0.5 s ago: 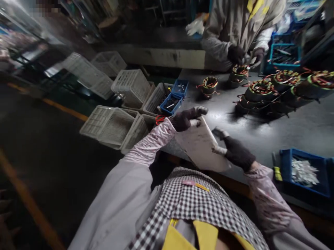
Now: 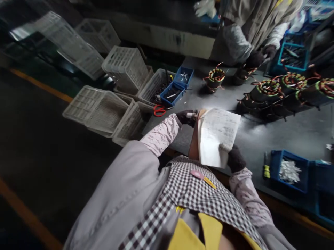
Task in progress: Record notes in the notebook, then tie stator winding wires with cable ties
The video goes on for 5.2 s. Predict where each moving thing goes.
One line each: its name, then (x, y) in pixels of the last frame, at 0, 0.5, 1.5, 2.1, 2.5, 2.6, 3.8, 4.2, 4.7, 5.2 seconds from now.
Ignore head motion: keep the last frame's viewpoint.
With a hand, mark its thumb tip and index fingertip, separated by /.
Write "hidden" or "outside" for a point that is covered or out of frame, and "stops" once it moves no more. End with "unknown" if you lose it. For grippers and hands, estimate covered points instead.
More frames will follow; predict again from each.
notebook with white pages and tan cover: (215, 137) (208, 131) (205, 130) stops
white pen with black tip: (171, 96) (171, 96) hidden (221, 114) (214, 142) stops
left hand: (204, 118)/(199, 122) (200, 142)/(202, 136) unknown
right hand: (220, 143)/(217, 139) (206, 140)/(211, 133) unknown

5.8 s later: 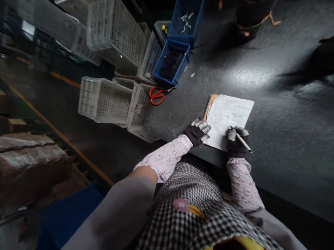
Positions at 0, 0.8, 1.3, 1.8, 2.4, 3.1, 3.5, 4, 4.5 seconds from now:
left hand: (208, 136)/(209, 128) (213, 139)/(218, 135) (216, 141)/(218, 132) (214, 142)/(219, 137) stops

